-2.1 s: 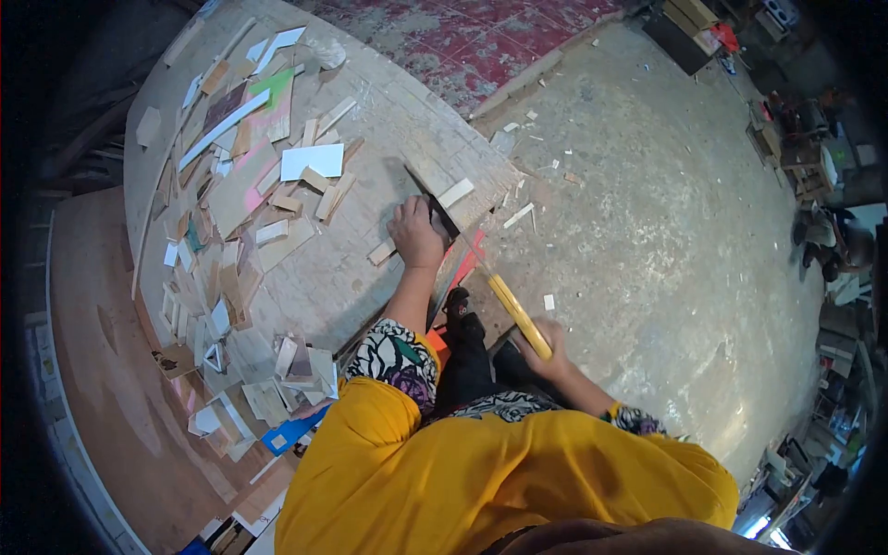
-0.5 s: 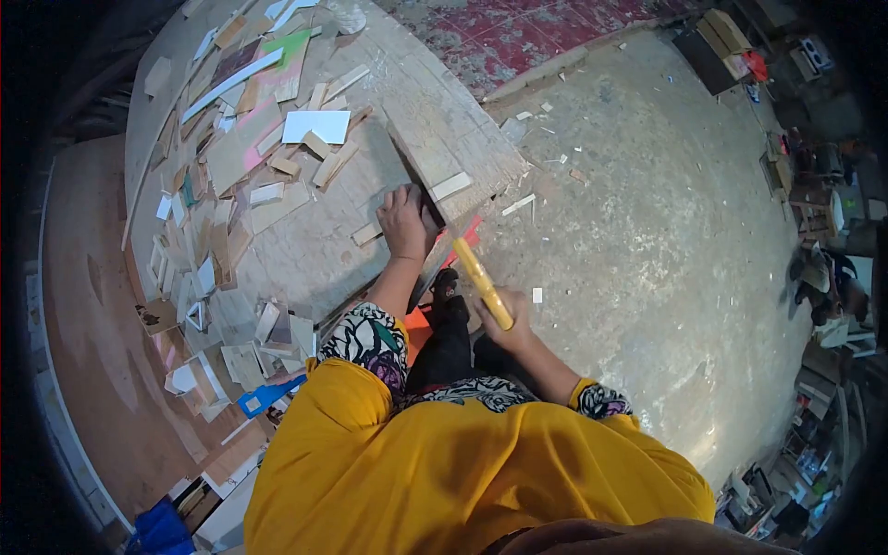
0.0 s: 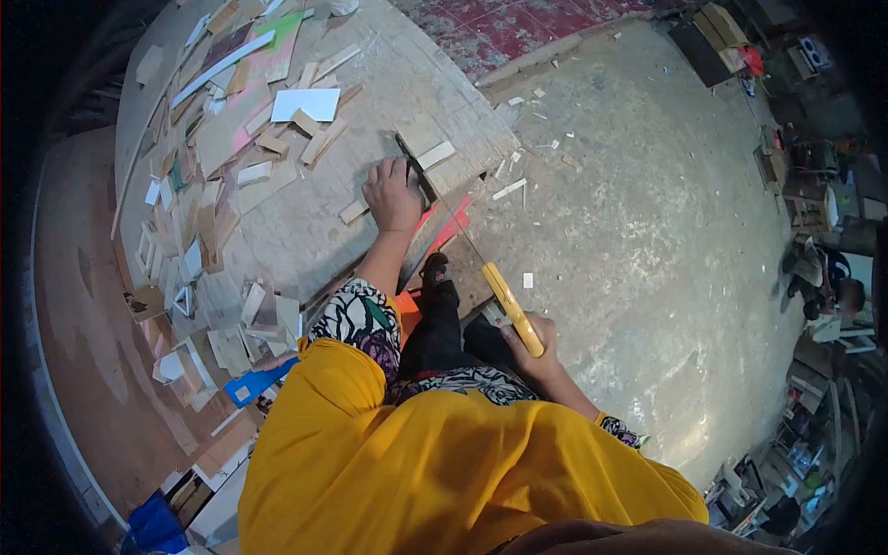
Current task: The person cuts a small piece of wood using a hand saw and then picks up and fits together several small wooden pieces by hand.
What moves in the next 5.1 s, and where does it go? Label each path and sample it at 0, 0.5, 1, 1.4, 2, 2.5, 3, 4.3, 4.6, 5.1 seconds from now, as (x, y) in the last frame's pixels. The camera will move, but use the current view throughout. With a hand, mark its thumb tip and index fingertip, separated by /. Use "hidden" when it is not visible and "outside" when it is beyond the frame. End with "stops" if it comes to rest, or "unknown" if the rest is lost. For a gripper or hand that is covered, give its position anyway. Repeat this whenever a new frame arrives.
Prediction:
hand saw with yellow handle: (469, 243) (446, 206) (446, 210) (448, 208) (459, 231) (500, 206) (451, 135) (327, 60) stops
long narrow wooden strip: (395, 185) (395, 187) (394, 188) (389, 186) (379, 194) (382, 195) hidden (373, 166) (347, 162) (336, 157)
short pale wooden offcut: hidden hidden hidden hidden (444, 131) (444, 131) (444, 131) hidden (357, 90) (317, 113)
left hand: (411, 178)/(405, 162) (412, 178)/(406, 164) (414, 183)/(408, 165) (407, 177)/(401, 161) (413, 182)/(406, 165) (421, 178)/(412, 166) (419, 184)/(423, 169) (356, 150)/(367, 145) (334, 149)/(346, 144) (318, 136)/(340, 127)
right hand: (503, 330)/(514, 335) (476, 282)/(482, 284) (478, 292)/(484, 293) (482, 292)/(487, 291) (489, 315)/(498, 317) (540, 288)/(544, 282) (499, 198)/(515, 195) (443, 137)/(433, 120) (372, 112)/(342, 73) (338, 144)/(298, 89)

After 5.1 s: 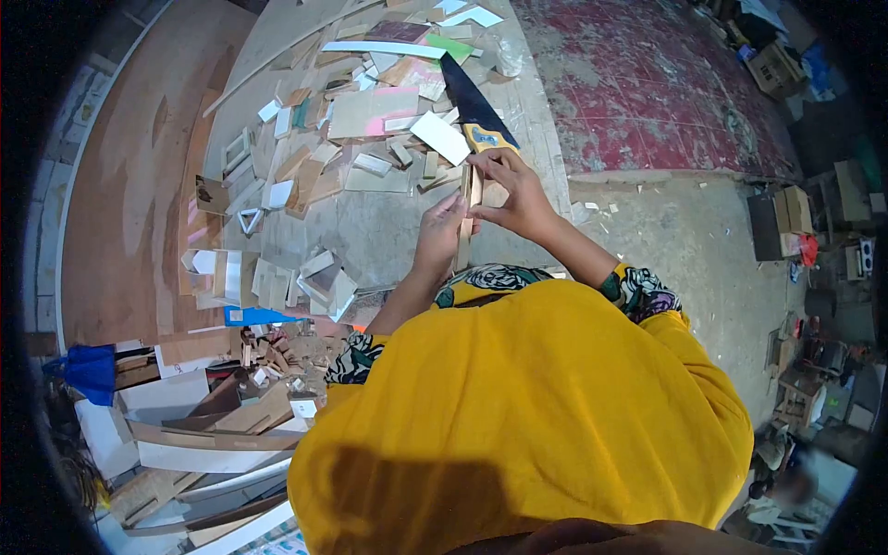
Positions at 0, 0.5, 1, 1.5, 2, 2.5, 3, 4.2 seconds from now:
long narrow wooden strip: (465, 218) (459, 222) (457, 215) (461, 218) (470, 217) (480, 216) (467, 208) (429, 215)
short pale wooden offcut: (475, 187) (468, 190) (472, 193) (479, 203) (492, 204) (499, 206) (498, 193) (437, 191)
left hand: (462, 197)/(477, 197) (463, 208)/(475, 196) (472, 213)/(478, 192) (461, 224)/(469, 209) (470, 230)/(468, 203) (476, 226)/(476, 208) (446, 203)/(460, 194) (426, 220)/(426, 230)
right hand: (473, 213)/(470, 160) (474, 215)/(473, 163) (487, 191)/(483, 164) (493, 195)/(486, 184) (509, 196)/(498, 188) (516, 198)/(507, 194) (511, 188)/(501, 184) (437, 194)/(437, 181)

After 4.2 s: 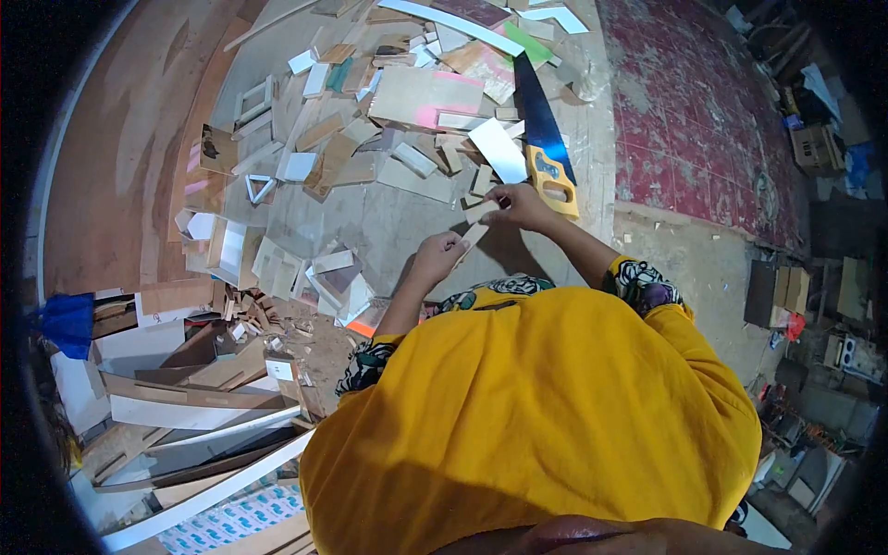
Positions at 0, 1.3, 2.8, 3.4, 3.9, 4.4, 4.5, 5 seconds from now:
long narrow wooden strip: (470, 239) (421, 202) (429, 215) (430, 214) (430, 214) (427, 214) (428, 212) (415, 218)
short pale wooden offcut: (481, 211) (462, 202) stops
small plywood strip: (476, 198) (476, 198) (487, 179) (465, 238) stops
small tan wooden block: (451, 158) (451, 158) (451, 158) (451, 158) (451, 158) (453, 214) (454, 225) (444, 244)
left hand: (467, 245)/(463, 253) (422, 220)/(413, 209) (431, 226)/(426, 214) (432, 225)/(425, 211) (433, 225)/(426, 212) (430, 225)/(422, 212) (432, 223)/(423, 209) (419, 221)/(412, 211)
right hand: (485, 220)/(486, 203) (474, 173)/(476, 163) (482, 190)/(488, 193) (476, 245)/(481, 234) (464, 191)/(480, 183) (467, 215)/(470, 205) (474, 238)/(473, 225) (460, 245)/(466, 229)

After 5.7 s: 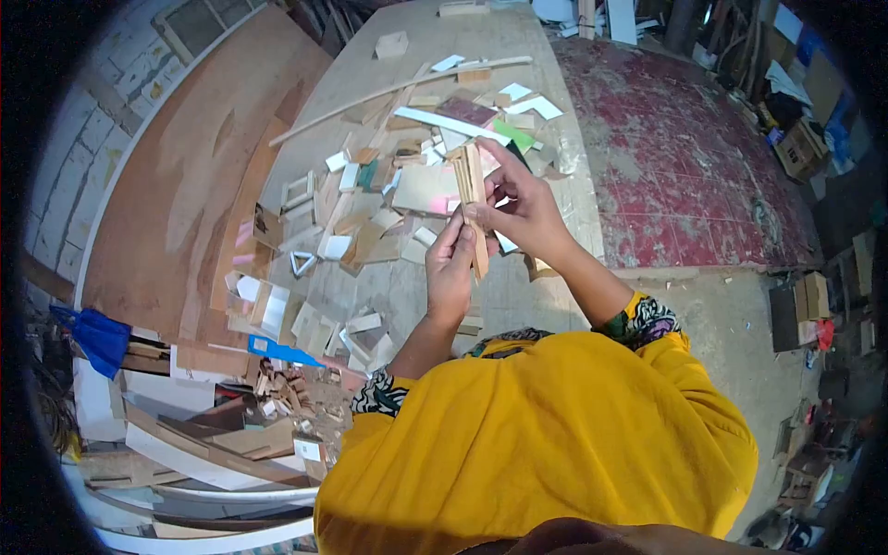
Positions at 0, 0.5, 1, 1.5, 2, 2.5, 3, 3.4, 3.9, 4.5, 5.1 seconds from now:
long narrow wooden strip: (475, 222) (551, 254) (561, 278) (550, 270) (548, 257) (545, 258) (541, 266) (536, 262) (535, 268) (537, 278) (544, 281)
short pale wooden offcut: (472, 175) (576, 210) (579, 235) (572, 232) (569, 232) (572, 237) (576, 253) (559, 241) (558, 249) (561, 255) (565, 252)
left hand: (468, 226)/(473, 203) (548, 253)/(560, 236) (568, 272)/(574, 240) (552, 264)/(561, 246) (547, 270)/(556, 244) (544, 270)/(557, 240) (543, 277)/(553, 258) (537, 268)/(549, 249) (537, 272)/(547, 263) (533, 265)/(550, 275) (541, 273)/(550, 278)
right hand: (474, 211)/(482, 146) (562, 239)/(573, 171) (568, 243)/(579, 194) (553, 239)/(571, 197) (574, 246)/(577, 192) (575, 246)/(581, 198) (578, 265)/(590, 231) (569, 239)/(576, 225) (569, 244)/(579, 235) (570, 248)/(567, 236) (571, 243)/(565, 222)

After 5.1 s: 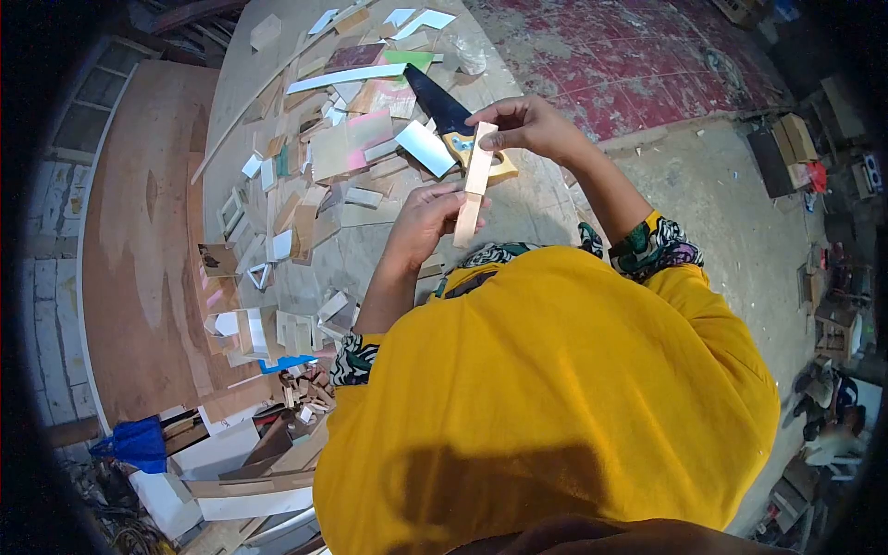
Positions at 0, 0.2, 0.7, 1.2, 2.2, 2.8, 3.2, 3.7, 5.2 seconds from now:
long narrow wooden strip: (472, 198) (471, 187) (436, 145) (420, 139) (428, 149) (430, 151) (431, 155) (434, 158) (432, 188)
short pale wooden offcut: (481, 158) (472, 146) (460, 130) (446, 168) (432, 126) (429, 122) (434, 125) (437, 129) (444, 156)
left hand: (462, 191)/(479, 192) (461, 186)/(477, 176) (437, 160)/(446, 147) (416, 151)/(423, 138) (427, 162)/(429, 143) (433, 168)/(429, 147) (439, 175)/(434, 148) (436, 172)/(440, 155) (427, 197)/(440, 180)
right hand: (486, 145)/(471, 125) (476, 128)/(479, 105) (460, 138)/(476, 122) (451, 177)/(457, 159) (432, 135)/(421, 85) (427, 130)/(418, 84) (429, 130)/(423, 92) (429, 133)/(433, 98) (457, 148)/(450, 114)

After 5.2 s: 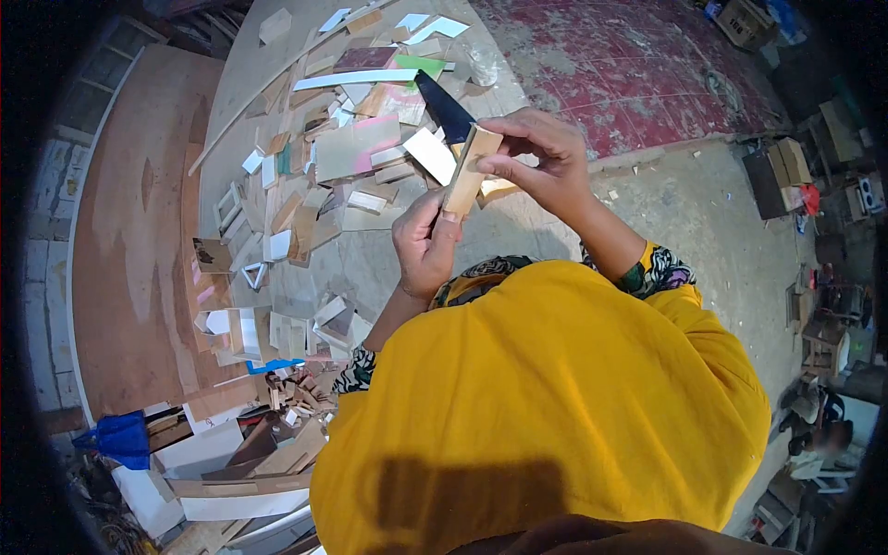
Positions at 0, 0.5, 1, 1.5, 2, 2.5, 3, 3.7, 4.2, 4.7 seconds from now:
hand saw with yellow handle: (457, 128) (457, 128) (457, 128) (457, 128) (457, 128) (457, 128) (465, 134) (492, 142) (584, 316) (565, 351)
long narrow wooden strip: (452, 201) (457, 198) (458, 195) (457, 204) (451, 205) (431, 226) (413, 232) (450, 272) (509, 243) (508, 240)
short pale wooden offcut: (472, 171) (478, 164) (479, 165) (474, 173) (467, 177) (436, 189) hidden hidden hidden hidden
left hand: (448, 210)/(461, 194) (453, 204)/(462, 186) (454, 198)/(465, 191) (446, 199)/(459, 208) (439, 201)/(450, 206) (421, 227)/(433, 233) (405, 250)/(414, 255) (435, 283)/(434, 290) (497, 243)/(493, 252) (499, 239)/(494, 242)
right hand: (486, 164)/(482, 130) (492, 152)/(491, 125) (492, 153)/(491, 136) (486, 161)/(489, 146) (480, 164)/(484, 148) (453, 176)/(443, 163) (491, 198)/(497, 195) (521, 201)/(525, 191) (592, 377)/(595, 372) (568, 398)/(571, 396)

